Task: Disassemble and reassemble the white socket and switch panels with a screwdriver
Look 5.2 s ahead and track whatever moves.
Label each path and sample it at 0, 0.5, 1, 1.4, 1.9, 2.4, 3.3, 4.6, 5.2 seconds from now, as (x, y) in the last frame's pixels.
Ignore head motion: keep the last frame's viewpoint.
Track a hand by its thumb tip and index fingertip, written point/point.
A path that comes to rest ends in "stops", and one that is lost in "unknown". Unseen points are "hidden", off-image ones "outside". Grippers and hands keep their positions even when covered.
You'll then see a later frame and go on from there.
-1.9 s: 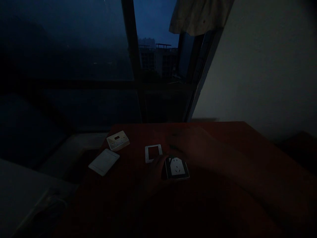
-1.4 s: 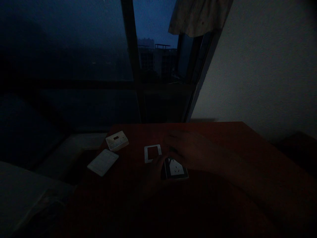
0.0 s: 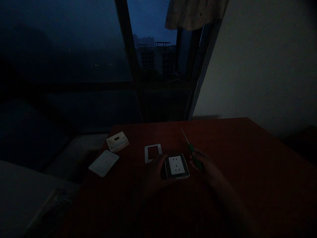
green-handled screwdriver: (192, 150) (199, 148) (194, 151) (189, 155) (188, 155) (187, 154) (186, 154) (195, 150) (201, 148)
white socket with box: (177, 167) (177, 167) (177, 167) (177, 167) (177, 167) (177, 167) (178, 164) (180, 159) (205, 142)
white socket cover frame: (153, 153) (153, 153) (157, 151) (179, 164) (178, 166) (178, 165) (178, 164) (180, 159) (205, 140)
left hand: (174, 181)/(168, 156) (156, 163)/(159, 159) (158, 160)/(161, 158) (180, 178)/(185, 175) (168, 166)/(167, 152) (171, 166)/(167, 152) (174, 174)/(168, 153) (177, 169)/(170, 150) (203, 147)/(197, 135)
right hand: (193, 154)/(192, 151) (195, 153)/(196, 158) (190, 158)/(191, 161) (186, 160)/(188, 166) (184, 163)/(185, 167) (185, 160)/(184, 158) (187, 161)/(185, 153) (193, 155)/(190, 155) (199, 152)/(196, 150)

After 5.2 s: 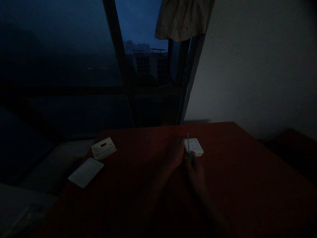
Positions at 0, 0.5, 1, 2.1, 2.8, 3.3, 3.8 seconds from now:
green-handled screwdriver: (190, 153) (189, 154) (181, 158) (178, 161) (175, 162) (177, 161) (179, 160)
off-white mounting box: (104, 148) (104, 148) (104, 148) (162, 168) (163, 173) (165, 171) (168, 170)
white switch cover frame: (86, 173) (86, 173) (86, 173) (86, 173) (86, 173) (90, 171) (127, 171)
left hand: (192, 152)/(187, 140) (188, 152)/(188, 139) (136, 157)/(135, 147) (164, 184)/(163, 155) (145, 178)/(143, 156) (100, 170)/(94, 156) (131, 179)/(129, 157)
right hand: (187, 157)/(185, 156) (186, 158)/(184, 158) (180, 163)/(179, 163) (176, 165)/(176, 167) (174, 169)/(173, 163) (176, 167)/(175, 163) (178, 166)/(178, 161)

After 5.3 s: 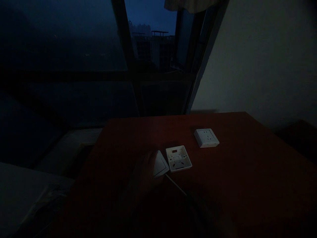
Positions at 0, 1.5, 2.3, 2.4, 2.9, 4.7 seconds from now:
green-handled screwdriver: (186, 195) (186, 191) (200, 165) (199, 157) (190, 157) (191, 182)
white switch cover frame: (158, 165) (151, 146) stops
dark switch base plate: hidden (161, 171) (162, 168) (162, 169) (159, 170) (159, 179)
white switch rocker: hidden (164, 167) (165, 165) (164, 166) (162, 168) (163, 177)
white switch rocker: hidden (156, 170) (157, 168) (157, 169) (155, 171) (155, 179)
left hand: (160, 174)/(157, 151) (151, 155)/(153, 137) (163, 173)/(160, 152) (164, 179)/(160, 155) (160, 180)/(160, 157) (163, 179)/(164, 169)
right hand: (194, 208)/(188, 193) (193, 203)/(186, 191) (199, 172)/(197, 169) (198, 163)/(196, 161) (192, 163)/(188, 159) (204, 196)/(192, 191)

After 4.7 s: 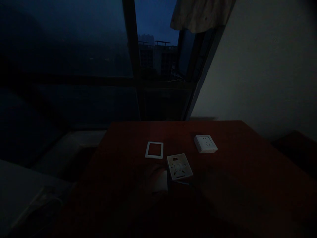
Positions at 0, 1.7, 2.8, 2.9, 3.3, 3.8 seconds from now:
green-handled screwdriver: (191, 185) (193, 198) hidden hidden (184, 188) (184, 191)
white switch rocker: (163, 180) (158, 153) stops
left hand: (164, 182)/(165, 173) (162, 158)/(158, 147) (158, 187)/(159, 168) stops
right hand: (204, 198)/(192, 194) (199, 203)/(191, 194) unknown

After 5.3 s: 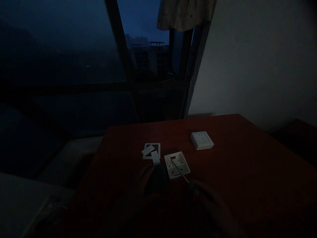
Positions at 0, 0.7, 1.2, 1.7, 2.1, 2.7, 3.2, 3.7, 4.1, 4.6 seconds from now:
green-handled screwdriver: (190, 183) (185, 157) (188, 156) (186, 157) stops
dark switch base plate: (157, 180) (159, 173) (177, 163) stops
left hand: (154, 192)/(154, 166) (158, 183)/(157, 160) (176, 174)/(176, 153) (175, 173)/(175, 155) (174, 173)/(174, 156) (175, 174)/(174, 156) (175, 174)/(174, 156) (175, 175)/(175, 156) (174, 176)/(174, 156) (174, 178)/(175, 158)
right hand: (196, 190)/(190, 182) (187, 163)/(186, 157) (189, 163)/(188, 156) (188, 165)/(186, 157) stops

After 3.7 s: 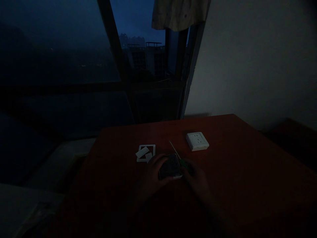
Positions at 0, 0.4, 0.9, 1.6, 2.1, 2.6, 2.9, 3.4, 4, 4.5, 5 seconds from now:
left hand: (170, 178)/(170, 159) (170, 178)/(170, 159) (170, 181)/(170, 160) (119, 177)/(125, 170) (121, 175)/(127, 171) (162, 168)/(167, 166) (173, 165)/(178, 163) (175, 166)/(180, 165) stops

